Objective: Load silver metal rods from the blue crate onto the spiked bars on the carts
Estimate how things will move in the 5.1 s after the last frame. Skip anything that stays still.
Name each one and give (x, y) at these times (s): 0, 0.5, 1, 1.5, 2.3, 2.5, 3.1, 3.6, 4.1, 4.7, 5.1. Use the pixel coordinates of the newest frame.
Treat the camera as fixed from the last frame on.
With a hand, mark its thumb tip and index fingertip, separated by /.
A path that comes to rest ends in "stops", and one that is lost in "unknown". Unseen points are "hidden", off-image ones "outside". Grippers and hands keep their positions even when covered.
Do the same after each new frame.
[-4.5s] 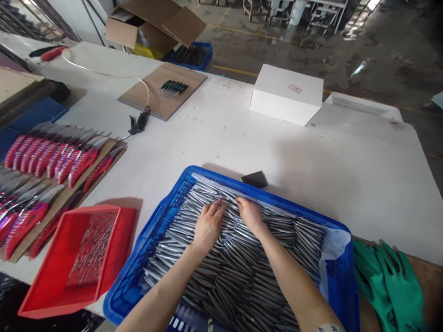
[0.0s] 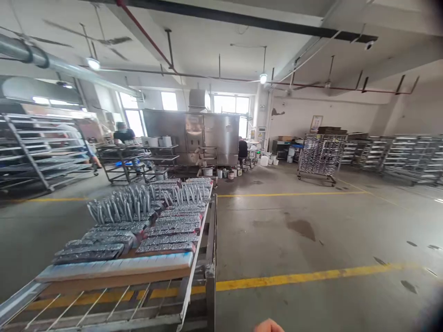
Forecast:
bunch of silver metal rods: hidden hidden hidden (200, 188) (199, 188) (198, 183) (196, 187) (194, 189) (190, 186) (188, 189) (192, 179)

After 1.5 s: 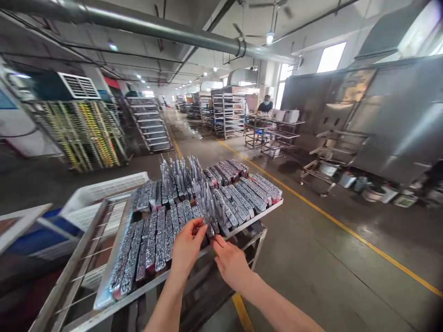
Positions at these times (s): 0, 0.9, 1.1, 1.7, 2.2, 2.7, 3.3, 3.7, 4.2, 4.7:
bunch of silver metal rods: (206, 210) (205, 209) (191, 206) (197, 207) (198, 205) (190, 198) (198, 199) (181, 195) (213, 238) (214, 247)
left hand: (205, 226)/(203, 222) (208, 214)/(202, 220) (196, 209)/(195, 209) (203, 208)/(198, 212) (207, 205)/(201, 207) (201, 201)/(196, 205) (205, 199)/(202, 202) (192, 195)/(187, 198) (214, 237)/(218, 243) (215, 244)/(220, 247)
right hand: (219, 257)/(211, 244) (224, 252)/(211, 239) (223, 254)/(212, 244) (230, 256)/(217, 249) (226, 255)/(218, 253) (226, 253)/(215, 247) (227, 255)/(213, 249) (229, 252)/(218, 252) (234, 214)/(228, 213) (224, 213)/(224, 213)

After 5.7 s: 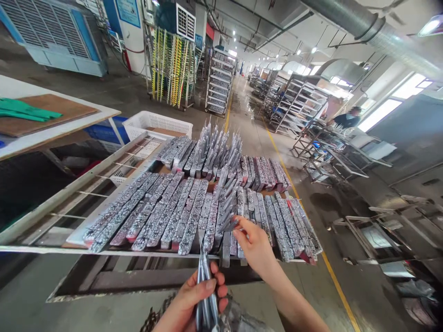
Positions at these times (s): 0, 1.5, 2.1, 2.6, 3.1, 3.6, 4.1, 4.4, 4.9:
bunch of silver metal rods: (206, 290) (208, 281) (210, 282) (207, 285) (208, 285) (196, 292) (199, 289) (200, 290) (197, 293)
left hand: (216, 282)/(216, 270) (219, 269)/(221, 263) (221, 278)/(220, 265) (213, 275)/(214, 266) (219, 285)/(220, 266) (209, 282)/(208, 270) (208, 284)/(210, 268) (209, 283)/(212, 272) (201, 283)/(205, 266)
right hand: (238, 231)/(233, 221) (252, 223)/(253, 222) (243, 219)/(237, 209) (242, 230)/(244, 234) (232, 233)/(229, 226) (233, 222)/(231, 221) (215, 267)/(207, 253) (231, 222)/(229, 214) (229, 220)/(230, 223)

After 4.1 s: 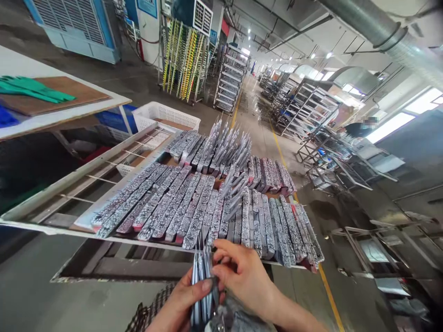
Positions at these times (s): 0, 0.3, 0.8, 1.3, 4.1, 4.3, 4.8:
bunch of silver metal rods: (202, 286) (203, 287) (200, 289) (204, 283) (201, 273) hidden hidden
left hand: (212, 282)/(214, 266) (213, 281)/(215, 270) (205, 280)/(209, 263) (206, 280)/(211, 258) (209, 275)/(206, 257) unknown
right hand: (220, 265)/(213, 250) (238, 221)/(236, 213) (239, 219)/(238, 222) (222, 260)/(218, 258) (232, 248)/(229, 246) (212, 282)/(219, 277) (248, 192)/(245, 188)

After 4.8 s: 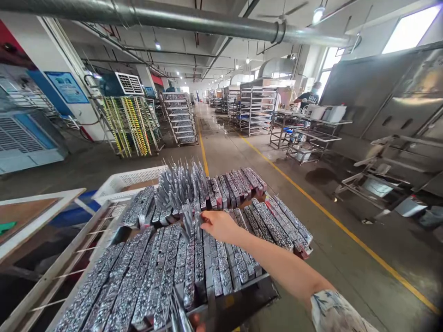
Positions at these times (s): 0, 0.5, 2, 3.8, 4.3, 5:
right hand: (204, 224)/(202, 222) (206, 213)/(212, 217) (196, 230)/(195, 232) unknown

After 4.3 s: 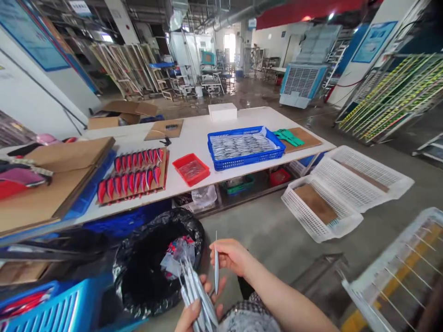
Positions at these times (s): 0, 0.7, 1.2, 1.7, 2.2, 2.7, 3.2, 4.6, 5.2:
bunch of silver metal rods: (197, 300) (203, 184) (188, 162) (188, 158) (195, 160) (203, 154) (200, 159) (194, 156) (194, 156)
silver metal rod: (217, 269) (209, 178) (190, 159) (190, 155) (197, 154) (203, 148) (213, 137) hidden hidden
left hand: (208, 305)/(202, 278) (205, 180)/(204, 179) (191, 158)/(191, 160) (191, 154)/(190, 157) (196, 155)/(196, 159) (205, 148)/(204, 154) (204, 154)/(201, 161) (197, 153)/(198, 155) (195, 152)/(197, 154)
right hand: (214, 247)/(210, 249) (204, 169)/(204, 173) (186, 149)/(187, 152) (182, 147)/(183, 149) (188, 149)/(188, 151) (202, 145)/(201, 150) (216, 137)/(212, 138) (187, 149)/(189, 153) (190, 153)/(192, 154)

